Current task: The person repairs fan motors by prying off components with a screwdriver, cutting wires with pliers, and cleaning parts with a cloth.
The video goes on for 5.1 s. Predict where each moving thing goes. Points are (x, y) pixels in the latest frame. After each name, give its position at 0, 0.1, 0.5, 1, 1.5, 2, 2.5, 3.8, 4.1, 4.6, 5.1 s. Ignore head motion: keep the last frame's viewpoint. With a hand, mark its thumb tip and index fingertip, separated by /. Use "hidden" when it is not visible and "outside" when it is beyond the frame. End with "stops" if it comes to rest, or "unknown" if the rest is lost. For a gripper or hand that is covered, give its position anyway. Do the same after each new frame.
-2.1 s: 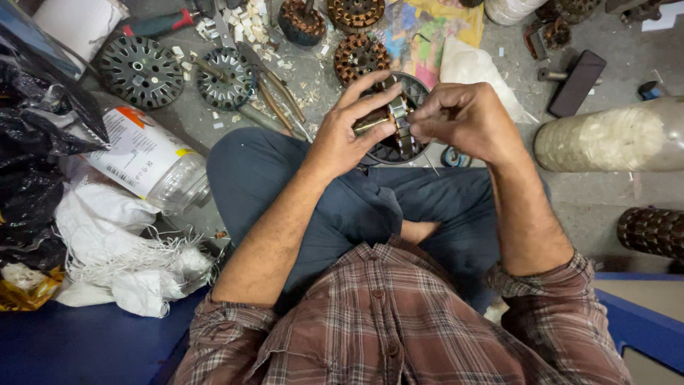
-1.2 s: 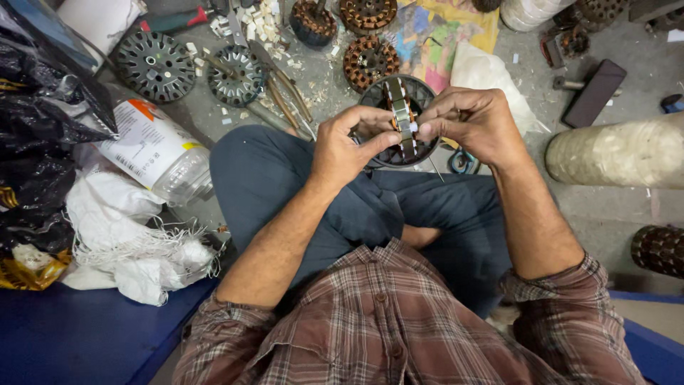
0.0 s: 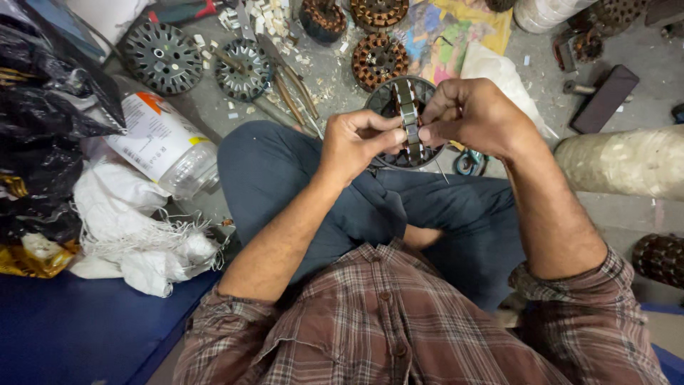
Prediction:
stator with bright copper coils and dark rim: (408, 120) (407, 118) (414, 115) (424, 128) (423, 135) (490, 143) (534, 150) (493, 159) (486, 161) (485, 163) (513, 174)
left hand: (399, 133)/(398, 126) (397, 131)/(397, 124) (387, 124)/(392, 114) (422, 160)/(408, 93) (422, 181)/(412, 85) (470, 186)/(449, 88) (472, 141)/(493, 138) (468, 176)/(466, 152) (465, 175)/(463, 151) (462, 170)/(458, 149) (486, 177)/(487, 160)
right hand: (425, 133)/(429, 122) (425, 132)/(428, 122) (441, 127)/(446, 117) (446, 174)/(450, 165) (423, 166)/(435, 155) (479, 145)/(490, 129) (535, 169)/(556, 147) (497, 178)/(504, 148) (505, 171)/(498, 169) (597, 175)/(593, 164) (512, 174)/(518, 161)

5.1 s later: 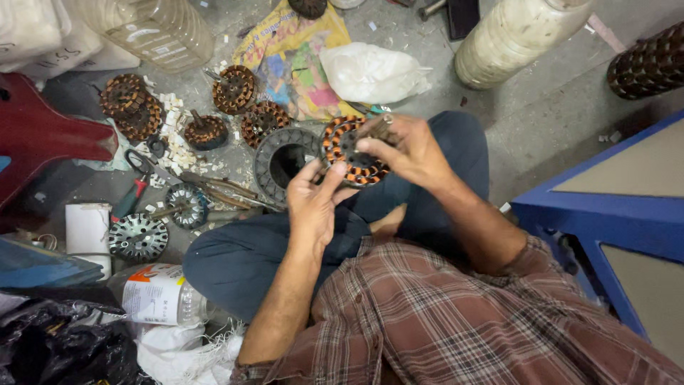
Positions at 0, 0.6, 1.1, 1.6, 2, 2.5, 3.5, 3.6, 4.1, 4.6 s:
stator with bright copper coils and dark rim: (355, 151) (443, 77) (469, 86) (499, 95) stops
black plastic spool: (291, 166) (291, 166) (291, 166) (291, 166) (305, 182) (441, 30) (405, 34) stops
white plastic bag: (372, 74) (372, 74) (372, 74) (372, 74) (372, 74) (372, 74) (374, 79) (373, 72) (596, 224) (585, 347)
left hand: (342, 166)/(340, 150) (296, 172)/(290, 157) (228, 183)/(220, 176) (149, 159)/(145, 153) (255, 171)/(263, 174) (248, 171)/(251, 169) (263, 171)/(263, 166) (264, 172)/(264, 169) (291, 193)/(284, 182) (318, 199)/(308, 186)
right hand: (364, 147)/(364, 133) (454, 61)/(463, 54) unknown

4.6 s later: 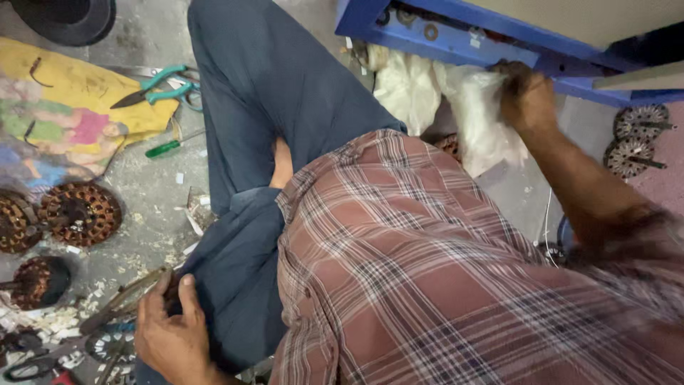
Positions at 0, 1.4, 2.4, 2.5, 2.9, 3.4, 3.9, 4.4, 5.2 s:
white plastic bag: (481, 115) (424, 79) hidden hidden hidden hidden hidden hidden hidden
brown-handled cutting pliers: (123, 302) (123, 302) (123, 302) (123, 302) (123, 302) (123, 302) (128, 339) (196, 232) (167, 233)
stator with dark copper coils and reddish rim: (80, 214) (80, 214) (80, 214) (80, 214) (80, 214) (80, 214) (80, 214) (80, 214) (85, 255)
left hand: (188, 277)/(170, 277) (192, 281)/(173, 284) (197, 309)/(179, 309) (195, 310)/(180, 310) (187, 305)/(174, 309) outside (122, 371)/(121, 369) (116, 282)/(122, 281) (87, 277)/(65, 284)
right hand: (498, 81)/(493, 69) (421, 90)/(429, 46) (312, 115)/(304, 104) (319, 115)/(313, 105) (232, 166)/(227, 163) (185, 322)/(159, 328) (144, 322)/(138, 309) (208, 236)/(211, 242) (195, 243)/(178, 231)

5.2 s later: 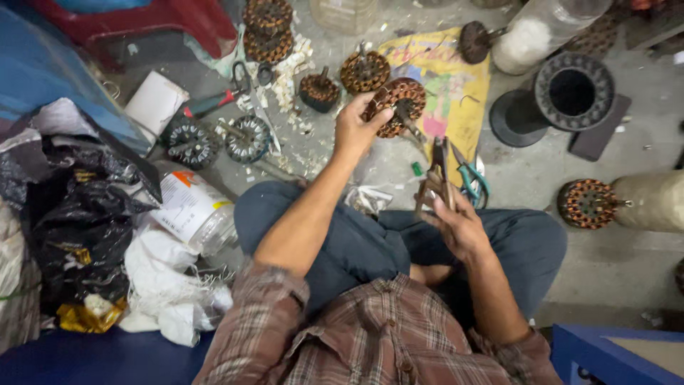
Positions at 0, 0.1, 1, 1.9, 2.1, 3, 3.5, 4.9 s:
brown-handled cutting pliers: (437, 176) (445, 181) (425, 178) (436, 182) (426, 181) (422, 172) (425, 179) (421, 175)
stator with dark copper coils and reddish rim: (395, 107) (401, 108) (395, 135) (401, 139) (398, 137) (393, 132) stops
left hand: (389, 114)/(381, 98) (387, 120)/(378, 101) (396, 147)/(403, 115) (402, 149)/(410, 117) (399, 147)/(407, 116) (398, 142)/(403, 113) stops
right hand: (437, 201)/(430, 180) (450, 211)/(439, 185) (434, 209)/(420, 187) (431, 208)/(430, 214) (414, 203)/(426, 211) (431, 195)/(419, 190) (427, 200)/(424, 218) (425, 198)/(425, 192)

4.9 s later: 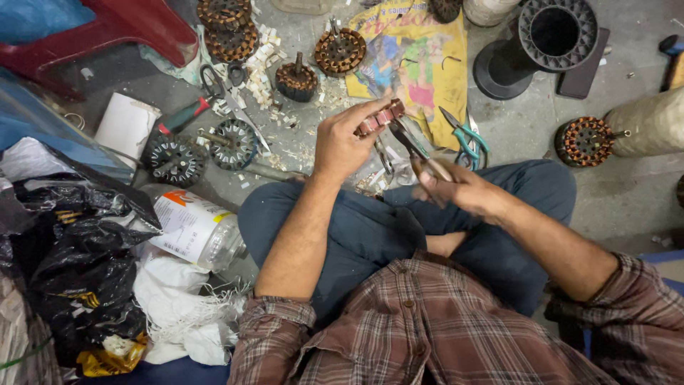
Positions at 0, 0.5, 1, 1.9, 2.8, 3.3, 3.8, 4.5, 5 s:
brown-handled cutting pliers: (416, 155) (420, 154) (419, 158) (410, 160) (412, 162) (419, 161) (415, 171) (415, 165) (421, 159)
right hand: (425, 179)/(423, 171) (420, 180)/(418, 181) (432, 182)/(413, 177) (401, 184)/(412, 191) (420, 187)/(419, 181) (412, 191)/(422, 198) (424, 192)/(409, 188) (424, 184)/(416, 190) (426, 182)/(423, 184)

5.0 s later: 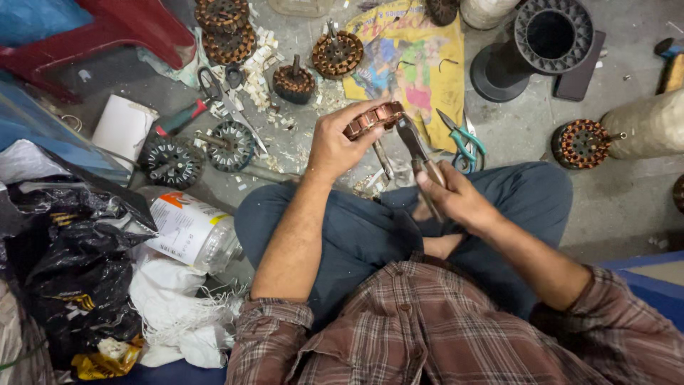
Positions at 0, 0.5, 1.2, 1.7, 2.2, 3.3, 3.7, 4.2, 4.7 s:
right hand: (424, 180)/(420, 182) (433, 179)/(413, 176) (422, 184)/(416, 194) (419, 181)/(410, 180) (423, 181)/(409, 180) (422, 187)/(407, 188) (424, 179)/(410, 179) (418, 185)/(410, 195) (419, 185)/(416, 189)

